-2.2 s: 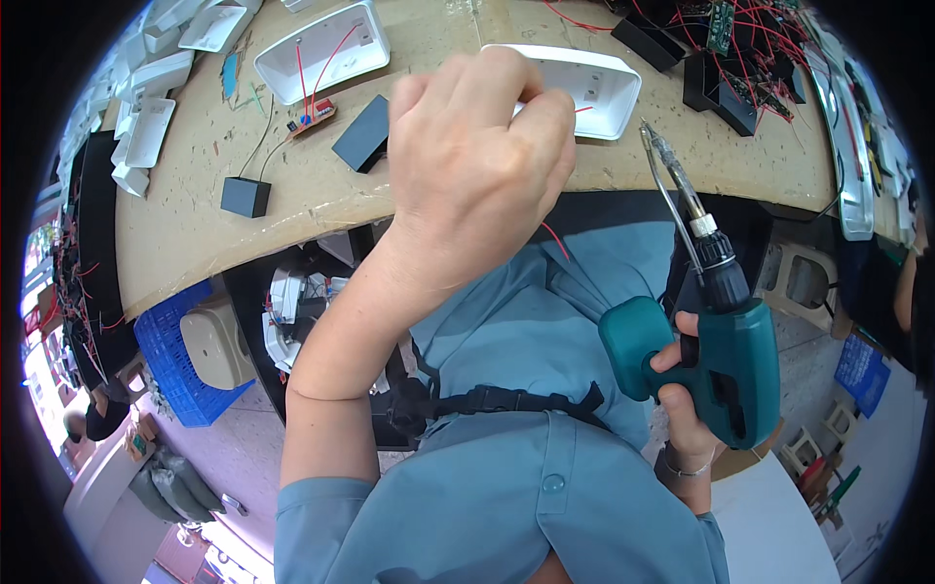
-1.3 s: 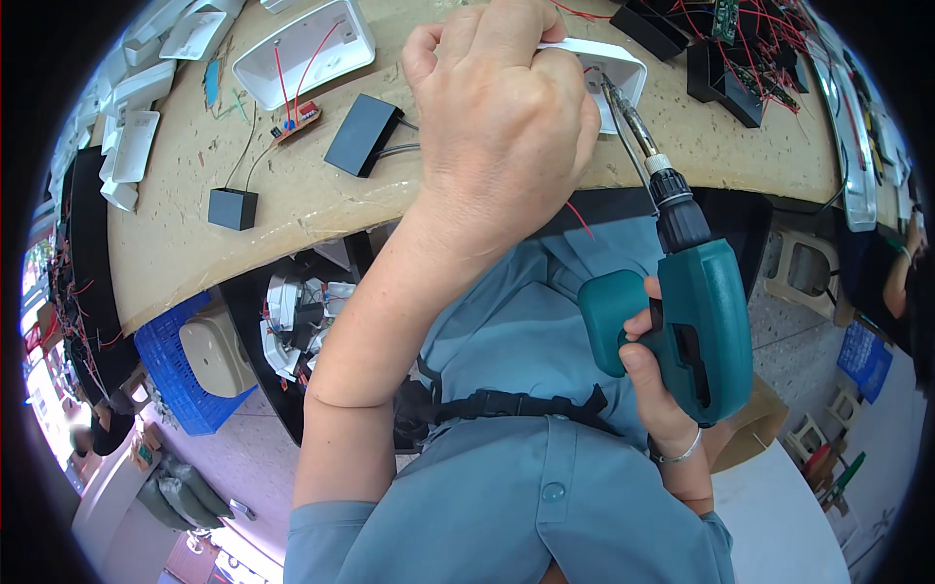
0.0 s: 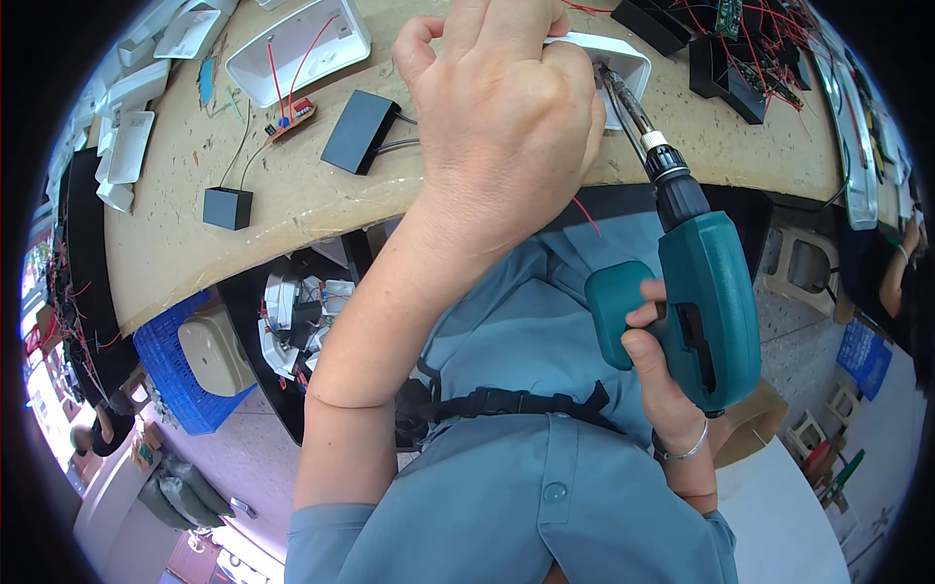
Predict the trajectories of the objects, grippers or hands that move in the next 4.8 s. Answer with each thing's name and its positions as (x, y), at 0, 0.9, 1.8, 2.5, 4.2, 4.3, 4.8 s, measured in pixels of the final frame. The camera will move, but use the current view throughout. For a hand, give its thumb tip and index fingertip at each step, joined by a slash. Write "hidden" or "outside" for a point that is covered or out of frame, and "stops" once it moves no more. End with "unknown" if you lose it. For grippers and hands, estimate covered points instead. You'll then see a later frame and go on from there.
left hand: (591, 67)/(576, 63) (570, 78)/(559, 72) (586, 61)/(573, 61) (583, 54)/(570, 55) (585, 61)/(572, 67) stops
right hand: (619, 334)/(668, 285) (620, 344)/(654, 270) (620, 347)/(658, 274) (623, 354)/(661, 276) (631, 336)/(661, 284) stops

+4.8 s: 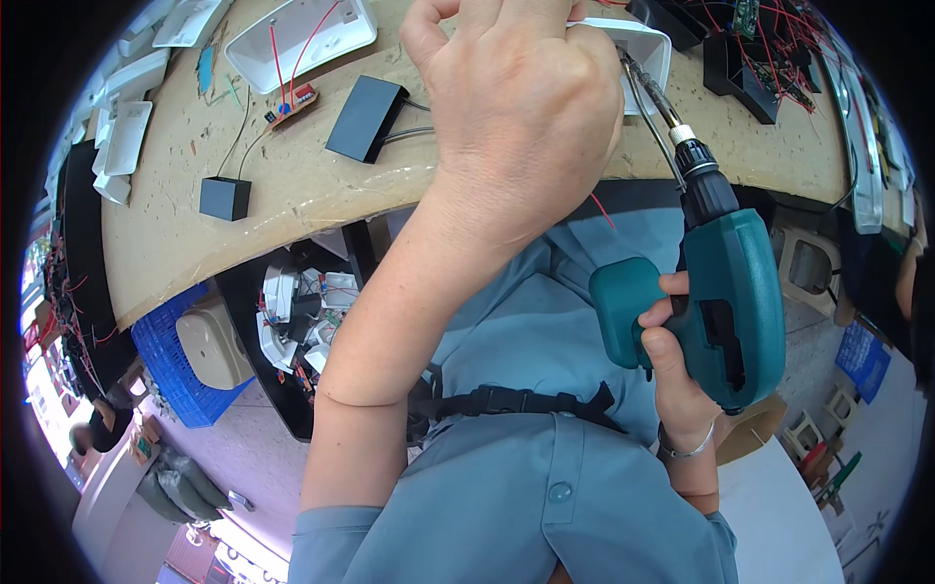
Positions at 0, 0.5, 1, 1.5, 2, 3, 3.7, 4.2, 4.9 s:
teal soldering gun: (720, 283) (729, 311) (771, 355) (767, 358) (757, 362) (731, 310) (730, 280) stops
small circuit board with red wires: (599, 206) (598, 201) (574, 107) (546, 130) (630, 123) hidden hidden hidden hidden
left hand: (598, 52)/(586, 57) (600, 45)/(588, 50) (556, 180)/(585, 166) (583, 209)/(591, 201) (592, 129)/(608, 122) (608, 59)/(600, 53) (594, 50)/(589, 55) (584, 58)/(583, 61) (585, 57)/(583, 58)
right hand: (642, 334)/(674, 276) (646, 354)/(693, 277) (699, 384)/(741, 299) (696, 391)/(733, 302) (690, 391)/(721, 309) (655, 359)/(694, 285) (662, 336)/(695, 276) (669, 334)/(696, 300) (668, 335)/(691, 313)

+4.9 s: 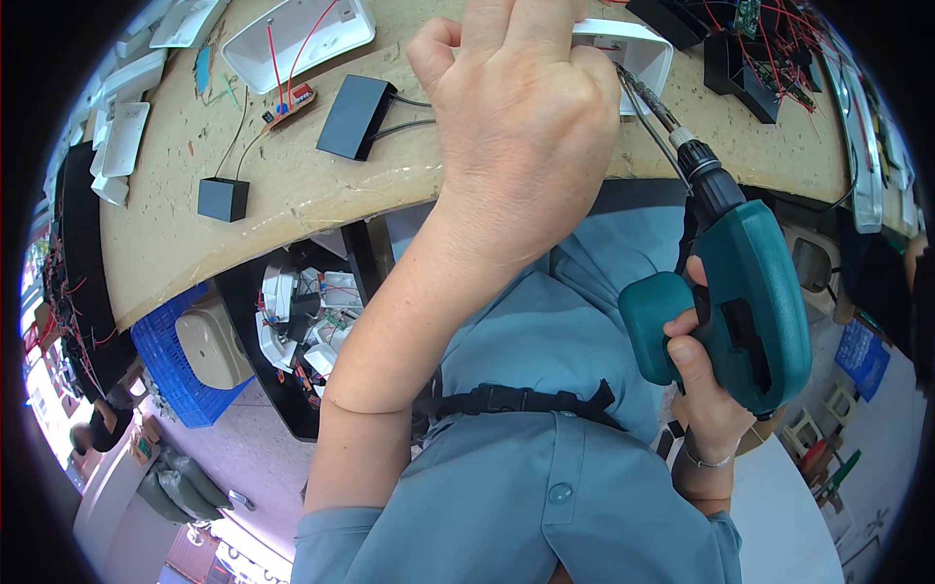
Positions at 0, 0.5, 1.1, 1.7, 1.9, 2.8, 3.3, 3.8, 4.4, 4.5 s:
teal soldering gun: (738, 280) (739, 284) (771, 337) (794, 349) (774, 342) (767, 342) (721, 317) (714, 294) (714, 282) (715, 283)
small circuit board with red wires: hidden hidden hidden (606, 69) (606, 69) (631, 77) hidden hidden hidden hidden
left hand: (586, 55)/(584, 57) (595, 51)/(598, 29) (599, 60)/(592, 48) (580, 85)/(573, 41) (602, 74)/(581, 45) (587, 89)/(599, 81) (618, 48)/(612, 46) (612, 52)/(600, 50) (607, 53)/(593, 54) (606, 56)/(592, 56)
right hand: (668, 335)/(691, 313) (669, 337)/(692, 317) (705, 380)/(748, 292) (734, 387)/(775, 296) (715, 386)/(757, 296) (700, 387)/(740, 299) (646, 367)/(683, 292) (642, 338)/(671, 277) (632, 325)/(670, 284) (633, 325)/(673, 284)

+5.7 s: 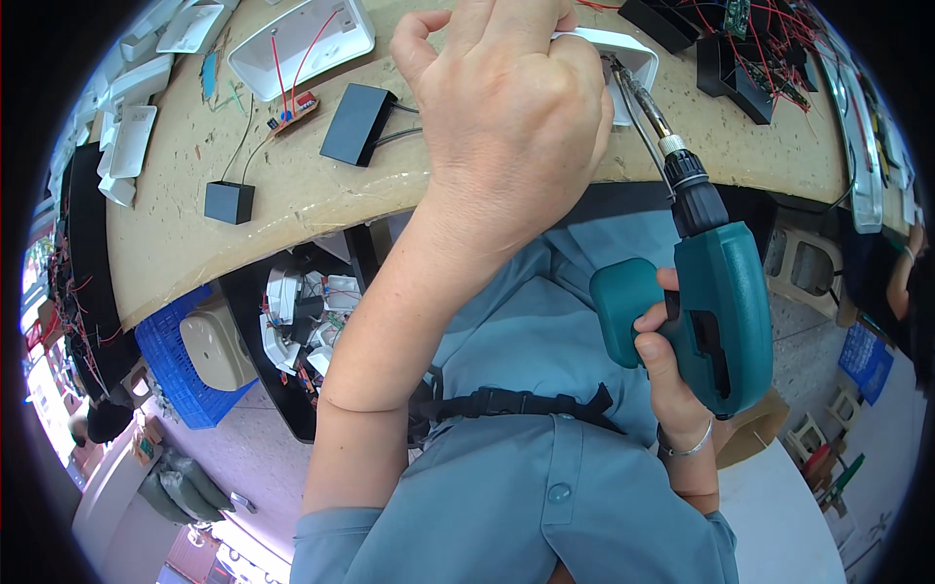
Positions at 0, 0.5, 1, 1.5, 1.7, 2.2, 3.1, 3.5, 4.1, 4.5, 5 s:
teal soldering gun: (713, 293) (707, 286) (708, 285) (709, 289) (708, 292) (734, 328) (744, 338) (748, 335) (747, 333) (746, 339) (772, 287)
white plastic housing: (581, 76) (583, 75) (583, 75) (583, 74) (582, 75) (576, 67) (569, 53) (565, 48) (557, 38) (570, 65) (588, 79)
left hand: (600, 58)/(584, 60) (596, 54)/(582, 54) (598, 53)/(583, 53) (596, 55)/(582, 54) (596, 54)/(581, 54) (595, 59)/(584, 56) (572, 48)/(561, 43) (568, 40)/(552, 43) (544, 29)/(524, 38) (590, 55)/(578, 48) (603, 58)/(602, 52)
right hand: (631, 333)/(657, 306) (622, 334)/(666, 290) (624, 333)/(666, 290) (626, 331)/(650, 306) (630, 337)/(663, 283) (649, 363)/(697, 285) (661, 365)/(712, 287) (665, 363)/(713, 286) (668, 360)/(714, 281) (665, 374)/(708, 291) (749, 331)/(751, 210)

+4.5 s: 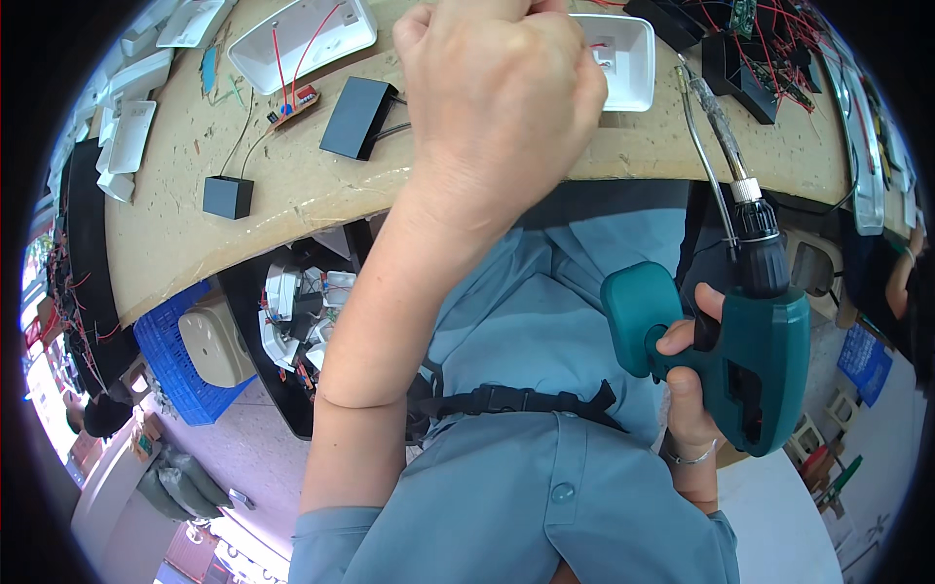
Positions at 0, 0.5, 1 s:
teal soldering gun: (748, 339) (774, 288) hidden
white plastic housing: (577, 63) (595, 76) (600, 72)
left hand: (597, 53)/(585, 45) (611, 56)/(609, 50) (602, 62)/(596, 59)
right hand: (667, 372)/(710, 290) (751, 331)/(754, 210) unknown

